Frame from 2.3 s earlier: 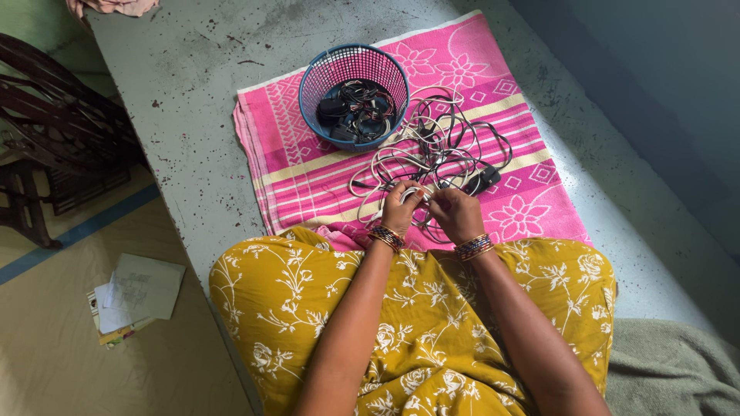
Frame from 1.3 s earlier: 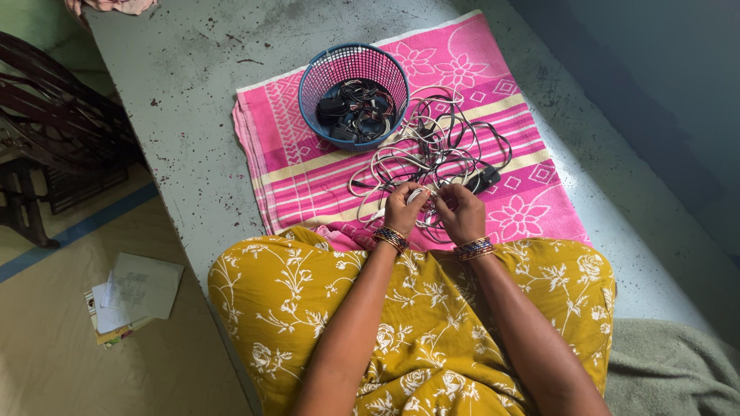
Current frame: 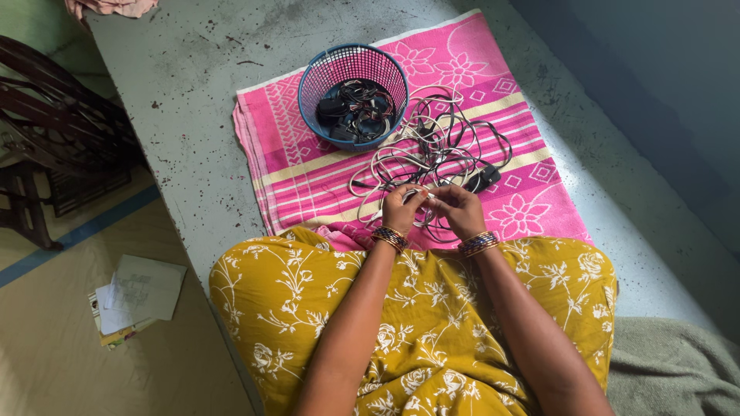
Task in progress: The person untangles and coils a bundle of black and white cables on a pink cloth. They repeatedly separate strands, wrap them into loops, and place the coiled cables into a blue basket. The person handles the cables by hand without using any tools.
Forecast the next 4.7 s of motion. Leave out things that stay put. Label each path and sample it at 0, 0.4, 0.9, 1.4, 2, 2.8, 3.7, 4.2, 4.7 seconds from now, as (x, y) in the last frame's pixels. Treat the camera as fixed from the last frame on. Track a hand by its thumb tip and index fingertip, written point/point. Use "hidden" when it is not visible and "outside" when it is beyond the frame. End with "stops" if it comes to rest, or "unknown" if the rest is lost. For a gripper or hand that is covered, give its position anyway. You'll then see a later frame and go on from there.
left hand: (425, 191)/(425, 190) (425, 193)/(427, 192) (407, 181)/(411, 180) (420, 195)/(425, 189) (422, 192)/(424, 190) (412, 191)/(417, 187) (428, 198)/(429, 194) stops

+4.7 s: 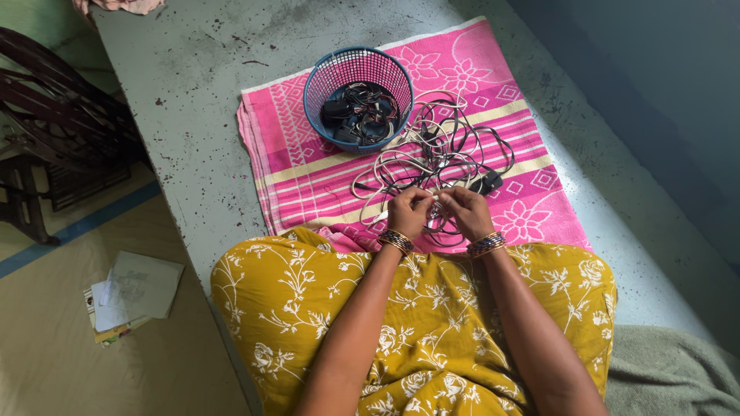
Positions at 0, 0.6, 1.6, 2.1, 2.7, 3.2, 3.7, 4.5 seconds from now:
small coiled white cable: (435, 209) (431, 206) (394, 118) (373, 129) stops
tangle of black and white cables: (436, 155) (436, 155) (436, 155) (436, 155) (436, 155) (438, 172) stops
left hand: (431, 198)/(429, 199) (428, 198)/(429, 197) (370, 164)/(376, 164) (375, 168)/(380, 168) (381, 173)/(387, 174) (406, 197)/(406, 198) (403, 198)/(403, 198) (417, 197)/(418, 190)
right hand: (441, 195)/(436, 194) (441, 203)/(439, 192) (410, 115)/(416, 109) (386, 115)/(387, 117) (451, 215)/(453, 212) (435, 229)/(431, 222) (461, 200)/(463, 198) (455, 220)/(453, 216)

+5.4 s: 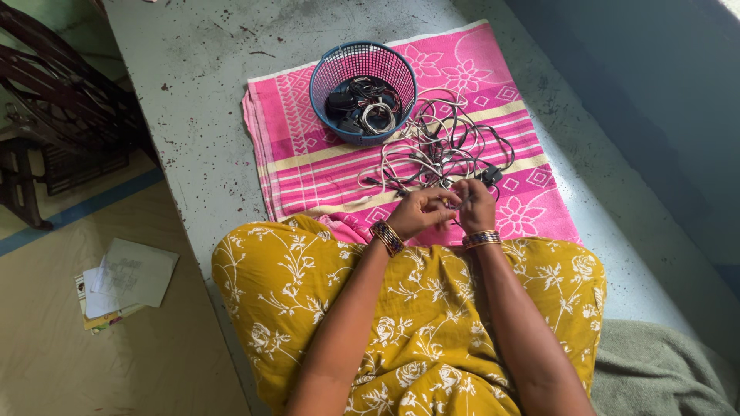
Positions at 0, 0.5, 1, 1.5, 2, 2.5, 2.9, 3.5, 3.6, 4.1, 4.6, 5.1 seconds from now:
black charger with cord: (490, 177) (480, 182) (489, 179) (489, 179) (465, 186) (432, 167) (436, 188) (442, 187) (442, 187) (454, 175) (474, 161) (445, 166)
tangle of black and white cables: (442, 153) (444, 159) (443, 155) (443, 155) (443, 158) (436, 163) (432, 167) (432, 163) (430, 163) (427, 170) (433, 167) (435, 166)
left hand: (450, 215)/(456, 205) (417, 182)/(415, 180) (396, 166)/(423, 194) (425, 184)/(427, 221) (438, 196)/(435, 170) (400, 177)/(397, 174) (407, 190)/(394, 175) (432, 228)/(426, 219) (424, 224)/(420, 217) (410, 199)/(397, 166) (424, 184)/(426, 161) (419, 168)/(420, 162)
right hand: (460, 182)/(456, 185) (505, 170)/(494, 170) (446, 200)/(456, 176) (453, 192)/(448, 185) (480, 175)/(462, 167) (542, 163)/(531, 148) (507, 194)/(525, 167) (451, 190)/(452, 171) (450, 197)/(454, 177) (488, 175)/(483, 169) (506, 166)/(507, 167) (477, 175)/(478, 174)

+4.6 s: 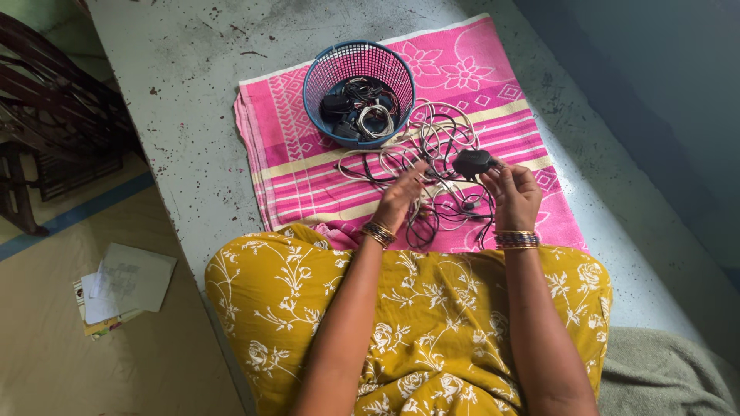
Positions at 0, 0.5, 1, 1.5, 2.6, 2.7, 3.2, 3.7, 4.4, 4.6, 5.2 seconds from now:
black charger with cord: (472, 163) (442, 169) (348, 169) (380, 178) (397, 191) (398, 193) (445, 200) (431, 193) (440, 178) (441, 175) (427, 174)
tangle of black and white cables: (430, 170) (432, 169) (435, 172) (434, 164) (457, 154) (455, 151) stops
left hand: (421, 188)/(423, 163) (416, 172)/(417, 164) (356, 167)/(337, 164) (390, 183)/(374, 168) (400, 186)/(389, 171) (403, 192)/(390, 172) (434, 203)/(437, 186) (409, 190)/(423, 184) (426, 153)/(434, 151) (422, 158)/(436, 161) (405, 153)/(424, 159)
right hand: (506, 169)/(506, 169) (476, 179)/(477, 178) (404, 224)/(414, 183) (418, 208)/(434, 186) (450, 209)/(452, 188) (452, 205)/(452, 186) (439, 219)/(443, 193) (443, 200)/(443, 197) (448, 165)/(452, 160) (439, 174)/(448, 163) (438, 163)/(439, 153)

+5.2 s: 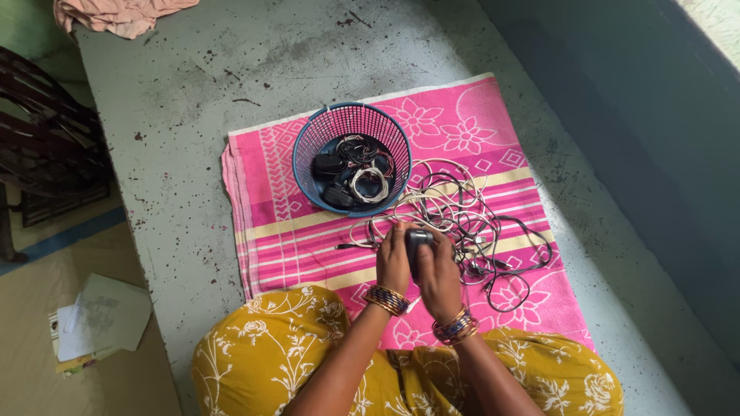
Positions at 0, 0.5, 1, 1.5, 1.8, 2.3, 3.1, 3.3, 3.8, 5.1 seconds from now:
black charger with cord: (419, 244) (428, 253) (422, 243) (434, 268) (413, 253) (424, 256) (427, 250) (416, 244) (427, 249) (450, 275)
left hand: (396, 225)/(416, 229) (416, 232)/(417, 242) (408, 228)/(408, 235) (448, 274)/(432, 270) (403, 230)/(409, 238) (404, 232)/(416, 227) (406, 228)/(415, 233) (395, 221)/(405, 223) (416, 226)/(420, 239) (452, 264)/(441, 269)
right hand: (427, 246)/(430, 232) (445, 235)/(435, 246) (426, 241)/(423, 232) (441, 252)/(426, 253) (420, 245)/(416, 242) (412, 248)/(418, 243) (449, 230)/(422, 228) (438, 235)/(419, 216) (442, 229)/(434, 231) (443, 256)/(433, 251)

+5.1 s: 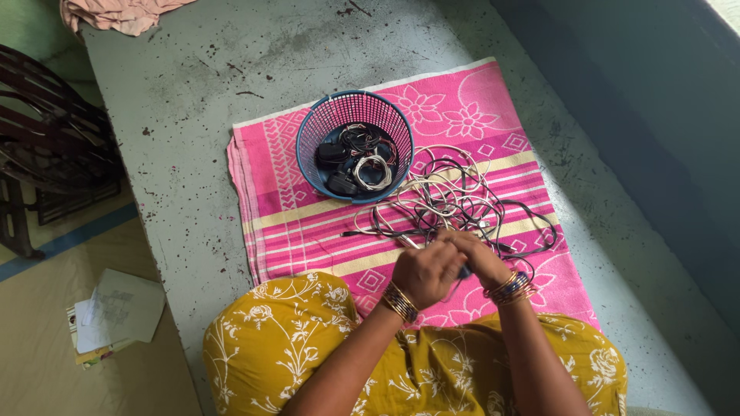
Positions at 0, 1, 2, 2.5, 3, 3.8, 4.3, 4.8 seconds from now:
black charger with cord: (458, 266) (432, 237) (420, 232) (420, 237) (416, 231) (421, 230) (421, 241) (426, 248)
left hand: (461, 255)/(449, 261) (409, 218)/(423, 231) (397, 214)/(416, 219) (406, 210)/(425, 228) (393, 210)/(423, 223) (400, 211)/(415, 219) (402, 210)/(433, 230) (413, 212)/(433, 239)
right hand: (451, 247)/(441, 241) (425, 232)/(433, 218) (428, 240)/(428, 223) (436, 244)/(430, 231) (421, 240)/(426, 216) (427, 235)/(427, 236) (438, 245)/(427, 221) (428, 240)/(436, 230)

